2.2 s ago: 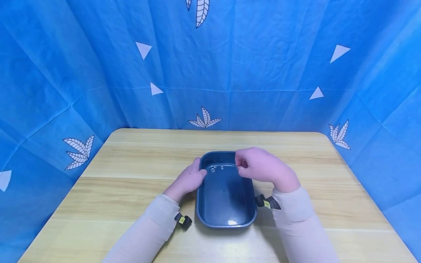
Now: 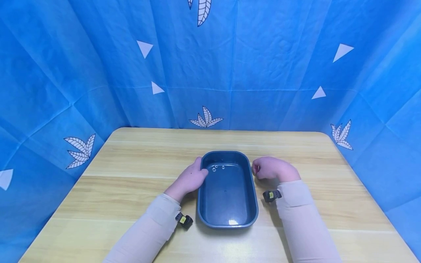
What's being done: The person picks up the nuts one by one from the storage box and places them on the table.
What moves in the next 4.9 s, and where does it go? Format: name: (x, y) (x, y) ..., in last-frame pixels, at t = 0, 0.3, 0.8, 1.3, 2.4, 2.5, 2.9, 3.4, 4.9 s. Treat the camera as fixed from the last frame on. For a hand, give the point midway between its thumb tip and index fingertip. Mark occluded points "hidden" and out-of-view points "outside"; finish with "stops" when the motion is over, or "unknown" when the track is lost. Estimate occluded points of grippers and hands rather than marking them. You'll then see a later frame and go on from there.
right hand: (258, 175) (257, 175) (256, 175) (257, 172) (252, 164) (250, 164) (239, 164) (226, 166) (213, 171)

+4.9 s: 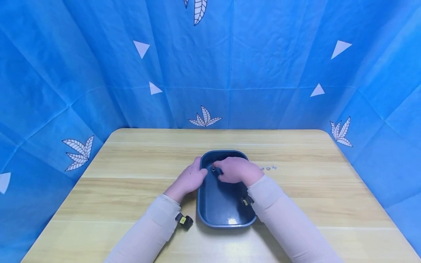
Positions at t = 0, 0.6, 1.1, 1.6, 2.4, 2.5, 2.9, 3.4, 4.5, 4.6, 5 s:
small silver hex nut: (214, 169) (220, 178) hidden hidden hidden hidden hidden hidden hidden hidden hidden
right hand: (213, 171) (218, 177) (222, 179) (224, 183) (224, 180) (224, 179) (225, 179) (228, 175) (252, 165) (253, 165) (261, 166)

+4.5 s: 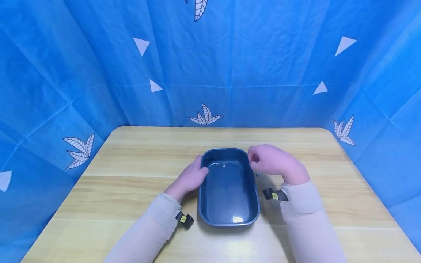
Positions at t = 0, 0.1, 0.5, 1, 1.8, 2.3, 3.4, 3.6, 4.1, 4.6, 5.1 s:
right hand: (253, 164) (254, 164) (263, 165) (266, 169) (266, 174) (265, 173) (259, 162) (256, 162) (247, 162) (232, 166) (220, 168)

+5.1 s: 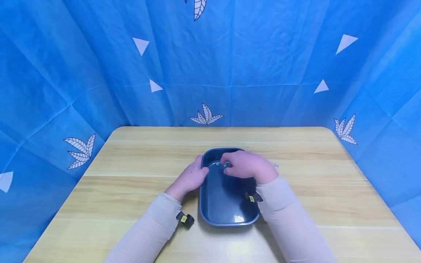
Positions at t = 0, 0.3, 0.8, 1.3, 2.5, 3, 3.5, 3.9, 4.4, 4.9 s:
right hand: (221, 168) (219, 169) (221, 168) (224, 171) (229, 174) (225, 174) (225, 170) (225, 170) (229, 172) (241, 166)

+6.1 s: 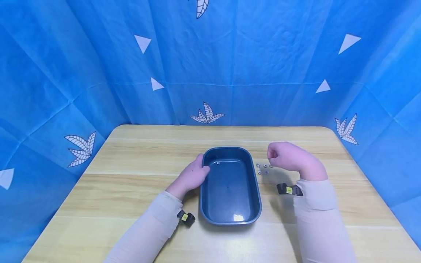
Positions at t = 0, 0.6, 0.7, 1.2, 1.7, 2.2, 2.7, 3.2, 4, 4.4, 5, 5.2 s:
right hand: (270, 161) (278, 168) (278, 168) (278, 170) (277, 170) (275, 171) (276, 165) (271, 162) (262, 156) (251, 157) (238, 159) (232, 159)

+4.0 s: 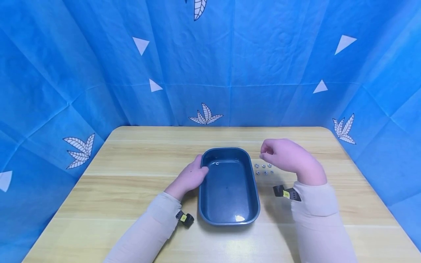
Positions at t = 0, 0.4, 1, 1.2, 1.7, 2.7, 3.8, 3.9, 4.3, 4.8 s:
right hand: (260, 156) (249, 157) (237, 159) (231, 160) (218, 163) (215, 166) (218, 170) (219, 171) (224, 172) (224, 174)

